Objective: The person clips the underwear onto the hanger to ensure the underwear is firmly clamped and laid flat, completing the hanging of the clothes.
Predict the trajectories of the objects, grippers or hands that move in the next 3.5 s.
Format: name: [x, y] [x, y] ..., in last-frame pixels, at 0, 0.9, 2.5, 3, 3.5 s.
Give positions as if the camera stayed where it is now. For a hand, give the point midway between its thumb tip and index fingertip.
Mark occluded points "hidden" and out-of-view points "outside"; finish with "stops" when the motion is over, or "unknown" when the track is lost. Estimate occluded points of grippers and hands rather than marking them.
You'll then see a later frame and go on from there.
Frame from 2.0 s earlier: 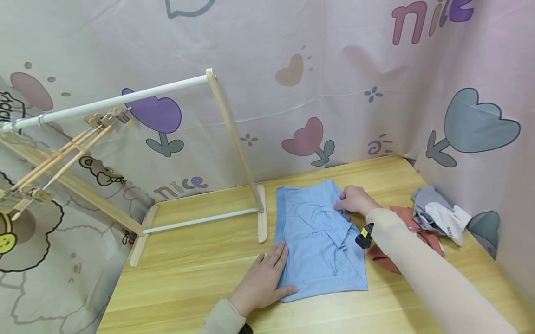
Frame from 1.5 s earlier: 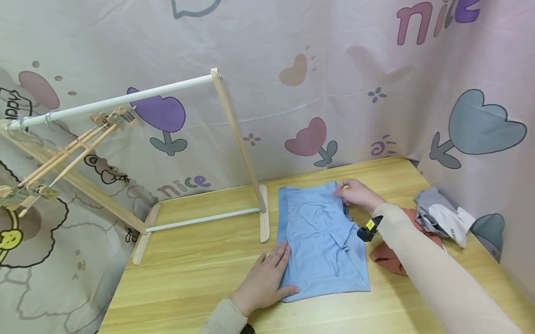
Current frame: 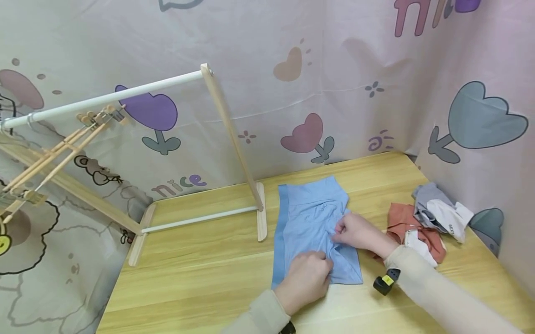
left hand: [324, 278] [330, 286] [313, 254] [284, 203] [287, 204]
right hand: [334, 242] [351, 223] [333, 194] [324, 299] [323, 259]

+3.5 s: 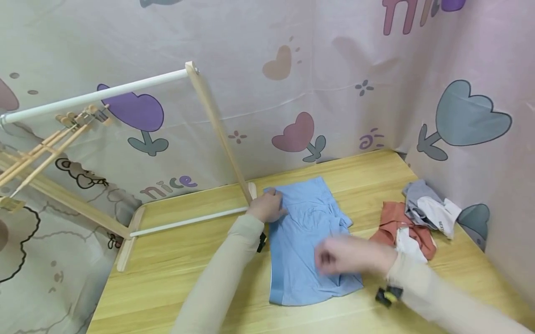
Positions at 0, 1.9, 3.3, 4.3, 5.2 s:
left hand: [279, 204] [288, 297] [280, 273] [286, 275] [102, 188]

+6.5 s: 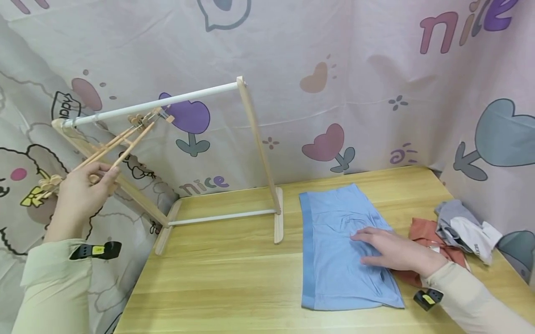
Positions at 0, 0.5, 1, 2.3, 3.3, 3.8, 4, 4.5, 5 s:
wooden clip hanger: [130, 150] [142, 148] [148, 137] [192, 198] [280, 235] [287, 235] [287, 237] [291, 242] [289, 243]
left hand: [107, 169] [117, 165] [122, 158] [167, 225] [259, 258] [278, 257] [283, 258] [289, 268] [284, 281]
right hand: [351, 254] [348, 251] [349, 251] [350, 253] [353, 256] [335, 288] [332, 302] [331, 308] [310, 307]

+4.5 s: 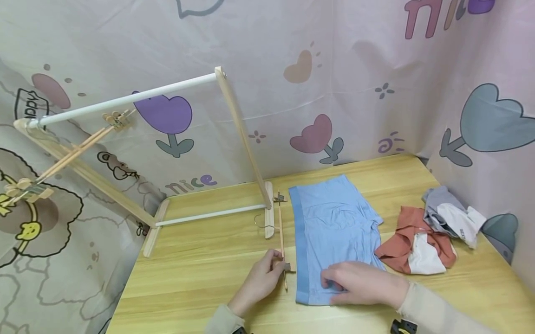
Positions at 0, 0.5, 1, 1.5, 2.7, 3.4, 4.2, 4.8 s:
wooden clip hanger: [282, 237] [280, 239] [280, 243] [280, 247] [283, 244] stops
left hand: [280, 264] [275, 278] [275, 286] [273, 293] [278, 287] [280, 284] [281, 281] [283, 281]
right hand: [323, 301] [302, 302] [300, 306] [298, 300] [307, 293] [308, 292] [301, 286] [306, 288]

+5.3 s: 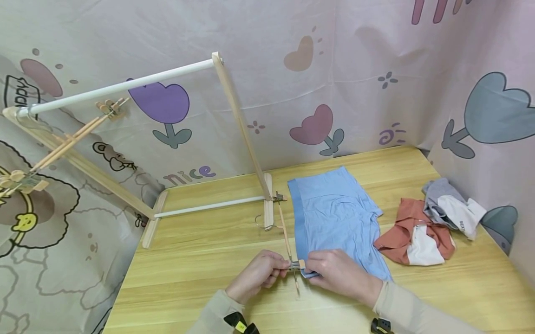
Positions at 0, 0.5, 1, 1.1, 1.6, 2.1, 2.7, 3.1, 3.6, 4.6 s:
left hand: [283, 273] [280, 271] [282, 269] [283, 269] [286, 272] [284, 276] [264, 239] [258, 207] [270, 201] [281, 207]
right hand: [304, 281] [308, 280] [309, 278] [309, 278] [305, 280] [306, 284] [312, 235] [295, 192] [283, 183] [296, 184]

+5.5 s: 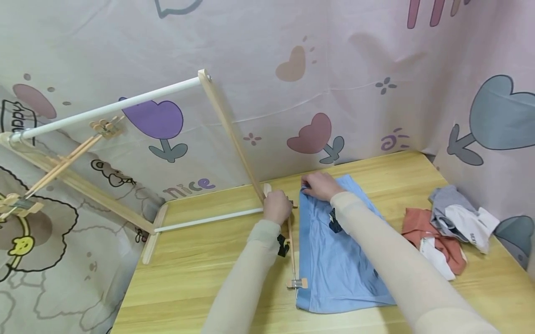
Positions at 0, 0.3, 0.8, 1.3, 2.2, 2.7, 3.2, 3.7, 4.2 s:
right hand: [299, 192] [297, 191] [297, 191] [297, 191] [297, 189] [297, 186] [295, 184] [292, 182] [298, 194]

